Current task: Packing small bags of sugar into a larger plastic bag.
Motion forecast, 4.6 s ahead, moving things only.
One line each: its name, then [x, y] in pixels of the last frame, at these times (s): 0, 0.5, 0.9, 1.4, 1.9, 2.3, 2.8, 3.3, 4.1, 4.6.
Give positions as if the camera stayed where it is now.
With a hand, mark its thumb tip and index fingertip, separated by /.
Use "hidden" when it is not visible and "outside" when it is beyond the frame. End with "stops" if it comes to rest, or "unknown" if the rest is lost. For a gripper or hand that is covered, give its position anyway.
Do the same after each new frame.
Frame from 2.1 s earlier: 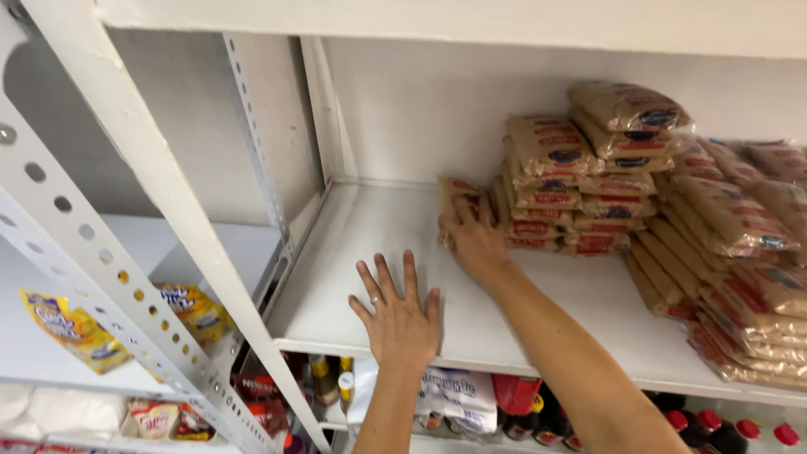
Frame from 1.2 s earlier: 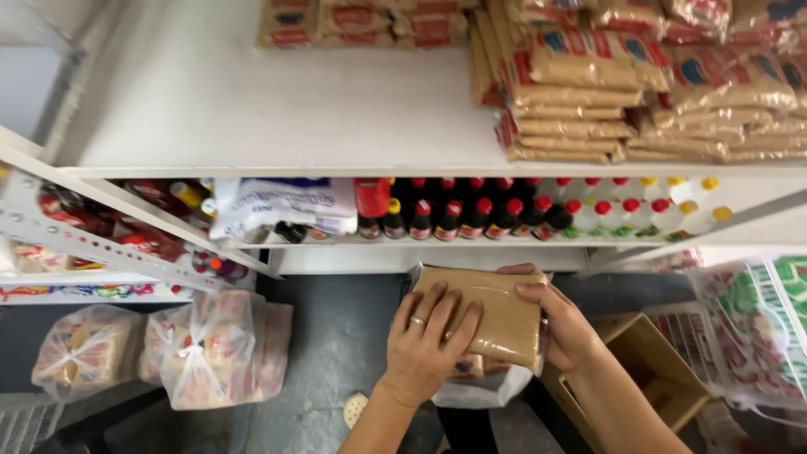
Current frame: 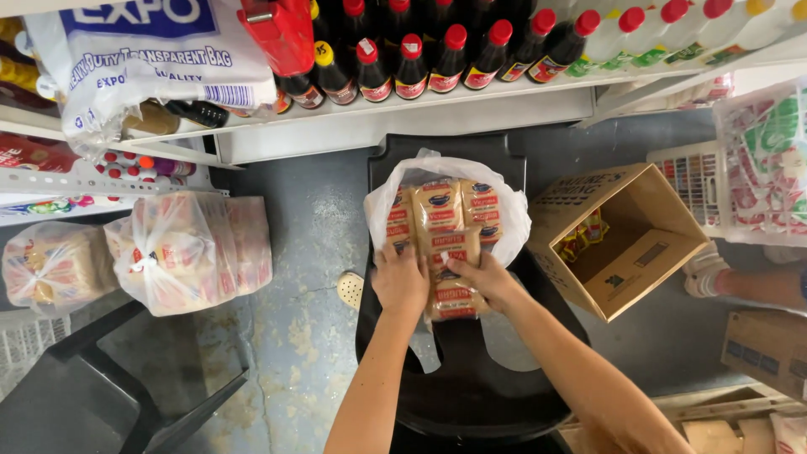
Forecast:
brown sugar packet: [451, 270] [435, 216] [402, 221] stops
left hand: [423, 258]/[411, 252] [395, 233]/[376, 215] [376, 238]/[375, 216] [386, 241]/[379, 204] [406, 246]/[412, 209] [410, 252]/[411, 206] [409, 233]/[411, 198] [238, 138]/[217, 50] outside outside
right hand: [450, 260]/[451, 256] [434, 229]/[455, 196] [393, 223]/[415, 198] [389, 235]/[420, 212] [434, 249]/[420, 203] [437, 252]/[418, 209] [436, 222]/[424, 199] [299, 118]/[268, 45] outside outside

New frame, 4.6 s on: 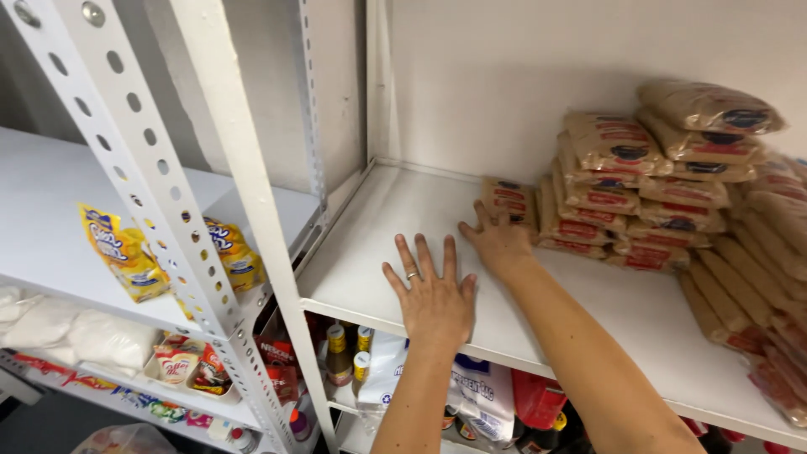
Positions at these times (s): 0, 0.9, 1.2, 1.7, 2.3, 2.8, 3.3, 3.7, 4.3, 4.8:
brown sugar packet: [508, 204] [511, 189] [503, 196] [592, 314] outside outside outside outside outside outside
left hand: [473, 277]/[446, 236] [466, 273]/[447, 232] [461, 269]/[441, 226] [592, 408]/[585, 358] outside outside outside outside outside outside
right hand: [481, 246]/[460, 224] [508, 219]/[490, 199] [506, 223]/[506, 195] [646, 303]/[628, 290] outside outside outside outside outside outside

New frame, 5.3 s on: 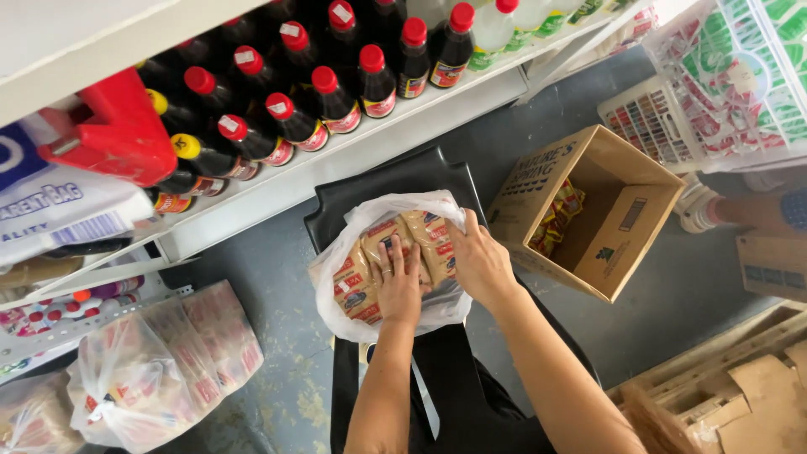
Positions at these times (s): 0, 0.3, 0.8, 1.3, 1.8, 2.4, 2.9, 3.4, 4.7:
open white plastic bag: [391, 265] [374, 273] stops
left hand: [429, 290]/[416, 243] [411, 266]/[398, 229] [240, 281]/[193, 235] outside outside outside outside outside [321, 308]/[325, 268]
right hand: [464, 257]/[449, 216] [426, 265]/[413, 233] [262, 286]/[177, 243] outside unknown

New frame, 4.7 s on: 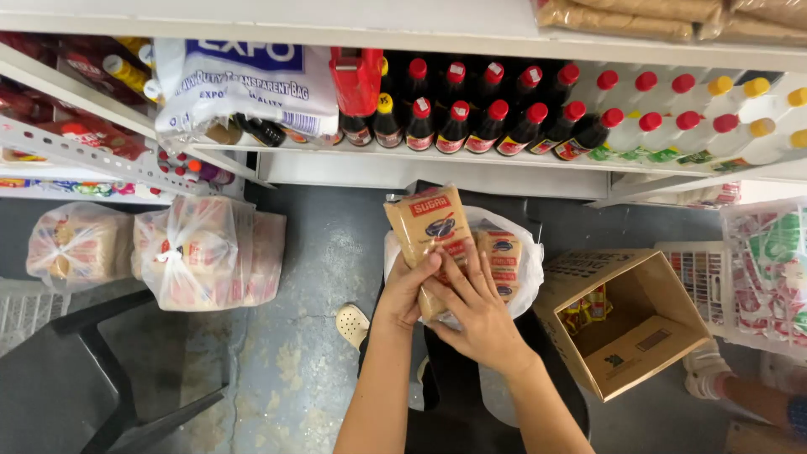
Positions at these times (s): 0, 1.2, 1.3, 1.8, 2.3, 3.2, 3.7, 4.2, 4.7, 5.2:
brown sugar packet: [436, 246] [468, 264] [468, 264] [484, 255] [479, 249] [461, 252] [465, 241] [460, 257] stops
left hand: [435, 257]/[441, 232] [469, 261]/[454, 241] [460, 249]/[443, 229] [444, 242]/[435, 227] [432, 279]/[424, 262] [430, 273]/[414, 245] [429, 272]/[415, 240] [428, 268]/[418, 237] [427, 53]/outside outside
right hand: [437, 317]/[428, 277] [475, 271]/[469, 254] [477, 272]/[470, 257] [477, 275]/[488, 245] [483, 268]/[500, 245] [458, 264]/[489, 241] [434, 276]/[436, 246] [453, 282]/[446, 249] [440, 63]/[441, 7] outside

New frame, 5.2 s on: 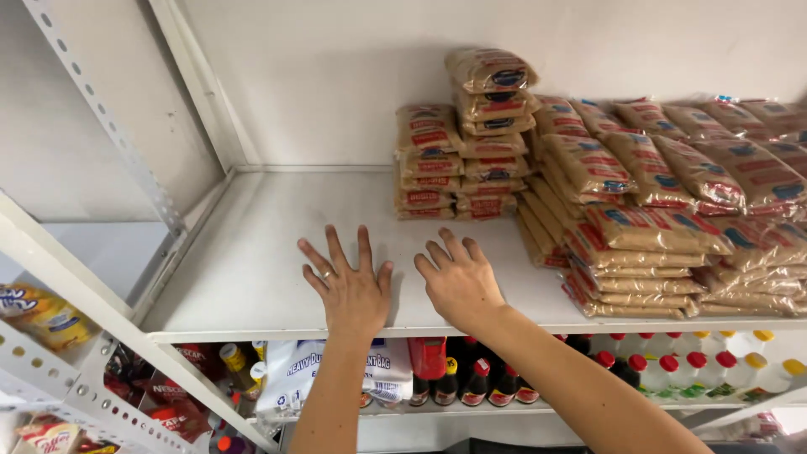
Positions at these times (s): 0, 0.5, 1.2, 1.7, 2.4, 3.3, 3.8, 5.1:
brown sugar packet: [489, 69] [468, 72] [463, 84] [461, 115] [547, 361] outside outside outside
left hand: [389, 266]/[361, 229] [412, 275]/[386, 226] [406, 275]/[385, 233] [401, 273]/[382, 232] [460, 381]/[446, 345] outside outside outside
right hand: [436, 278]/[424, 255] [432, 128]/[440, 78] [454, 115]/[473, 90] [467, 167]/[452, 115] [602, 399]/[546, 356] outside outside outside

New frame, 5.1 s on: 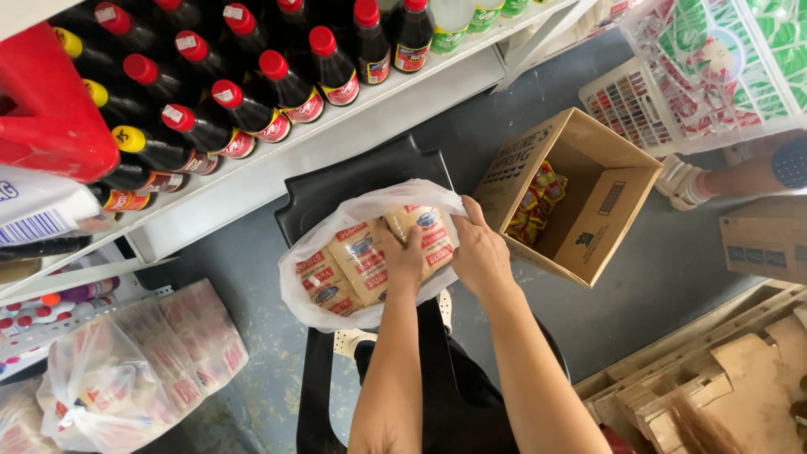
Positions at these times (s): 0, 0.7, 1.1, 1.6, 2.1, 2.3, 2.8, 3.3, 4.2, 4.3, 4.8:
brown sugar packet: [422, 237] [422, 233] [407, 231] [405, 254] stops
left hand: [417, 226]/[385, 214] [434, 278]/[440, 214] [439, 262]/[433, 225] [446, 262]/[437, 229] [260, 289]/[228, 235] [22, 270]/outside unknown
right hand: [463, 249]/[454, 220] [456, 251]/[449, 214] [435, 263]/[429, 224] [432, 269]/[425, 223] [249, 302]/[187, 276] outside outside unknown

